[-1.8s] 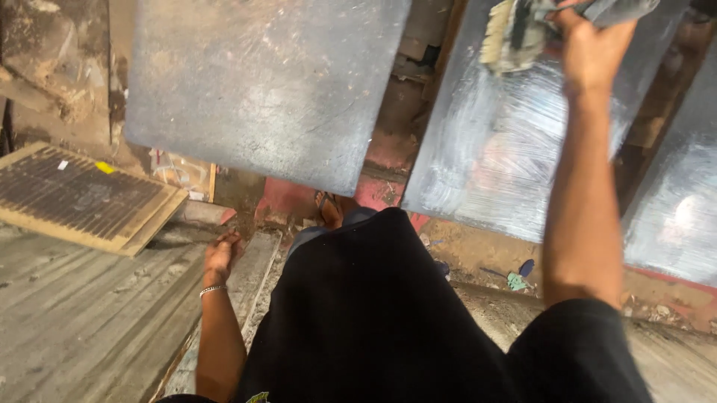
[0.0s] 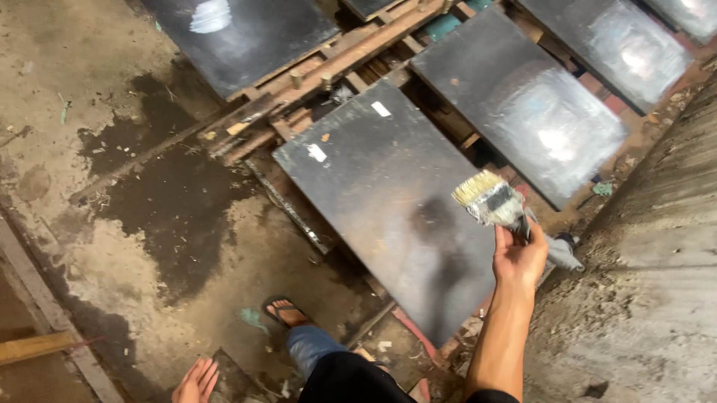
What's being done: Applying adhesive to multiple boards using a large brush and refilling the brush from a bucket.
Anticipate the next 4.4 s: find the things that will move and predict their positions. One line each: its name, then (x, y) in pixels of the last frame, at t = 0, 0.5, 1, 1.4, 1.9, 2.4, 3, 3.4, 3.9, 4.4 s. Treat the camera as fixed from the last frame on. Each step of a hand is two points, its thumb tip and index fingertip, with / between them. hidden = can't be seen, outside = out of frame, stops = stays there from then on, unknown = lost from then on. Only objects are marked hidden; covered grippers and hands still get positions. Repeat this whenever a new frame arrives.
wide brush with gray wrapped handle: (510, 210) (313, 91) outside outside outside outside outside outside outside outside
right hand: (529, 220)/(524, 215) (326, 93)/(331, 95) outside outside outside outside outside outside outside outside

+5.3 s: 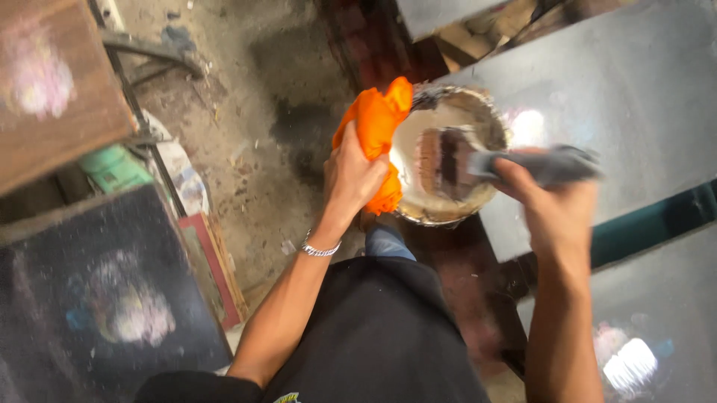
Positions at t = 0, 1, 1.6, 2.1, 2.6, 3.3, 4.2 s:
wide brush with gray wrapped handle: (487, 165) outside outside outside outside outside outside
crusty adhesive bucket: (439, 154) outside outside outside outside outside outside
orange cloth: (375, 137) outside outside outside outside outside outside
left hand: (383, 152)/(365, 131) outside outside outside outside outside outside
right hand: (503, 161)/(514, 156) outside outside outside outside outside outside

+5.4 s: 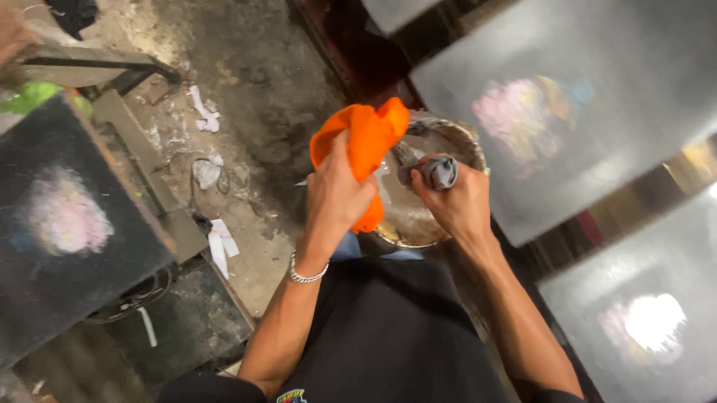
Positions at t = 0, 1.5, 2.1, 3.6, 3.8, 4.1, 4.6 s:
wide brush with gray wrapped handle: (421, 168) outside outside outside outside outside outside
crusty adhesive bucket: (423, 185) outside outside outside outside outside outside
orange cloth: (364, 151) outside outside outside outside outside outside
left hand: (371, 173)/(354, 131) outside outside outside outside outside outside
right hand: (419, 173)/(422, 165) outside outside outside outside outside outside

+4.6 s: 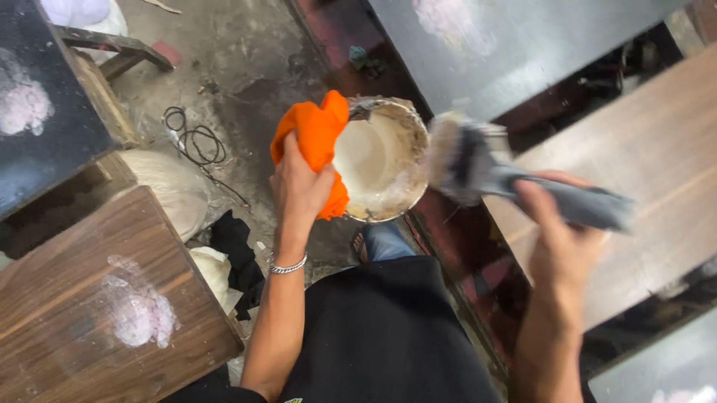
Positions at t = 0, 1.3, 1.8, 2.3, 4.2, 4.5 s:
wide brush with gray wrapped handle: (499, 176) outside outside outside (467, 36) (489, 292)
crusty adhesive bucket: (372, 159) outside outside outside hidden hidden
orange cloth: (315, 146) outside outside outside hidden hidden
left hand: (326, 163)/(304, 133) outside outside outside unknown
right hand: (524, 182)/(540, 176) outside outside outside (480, 65)/(472, 65) (493, 346)/(484, 309)

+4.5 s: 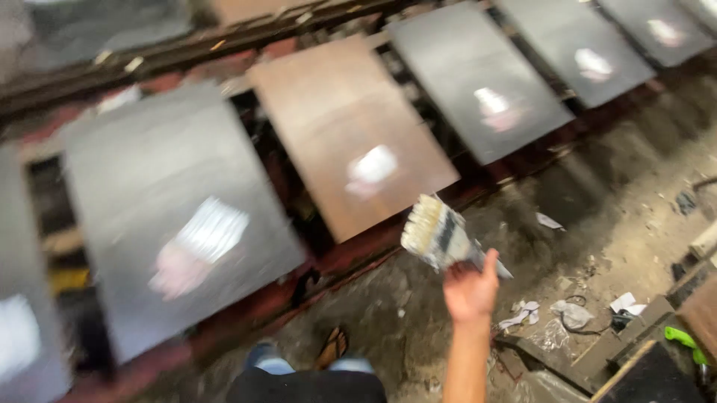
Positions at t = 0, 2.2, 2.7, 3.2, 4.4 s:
wide brush with gray wrapped handle: (454, 243) hidden outside outside outside
left hand: (165, 342)/(155, 327) outside outside outside outside

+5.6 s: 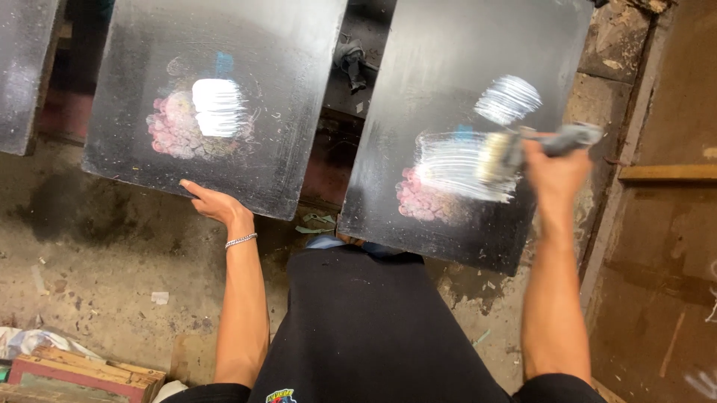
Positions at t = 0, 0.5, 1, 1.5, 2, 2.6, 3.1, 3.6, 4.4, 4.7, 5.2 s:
wide brush with gray wrapped handle: (529, 148) (499, 117) (525, 84) (571, 131) (531, 162) (530, 231) (525, 206) (522, 137) (579, 154) (524, 263) (504, 225)
left hand: (189, 184)/(198, 191) (186, 183)/(207, 185) (188, 185)/(202, 190) (191, 180)/(202, 189) (191, 182)/(207, 188) (187, 186)/(211, 205) (190, 183)/(202, 190) (191, 183)/(204, 193) (188, 189)/(192, 202) (219, 290)/(231, 285) (280, 312)/(278, 312)
right hand: (523, 144)/(528, 144) (497, 110)/(499, 109) (524, 83)/(531, 77) (565, 125)/(573, 125) (522, 148)/(527, 156) (519, 221)/(521, 214) (517, 192)/(526, 190) (521, 125)/(531, 125) (576, 169)/(573, 155) (519, 262)/(517, 271) (507, 236)/(497, 226)

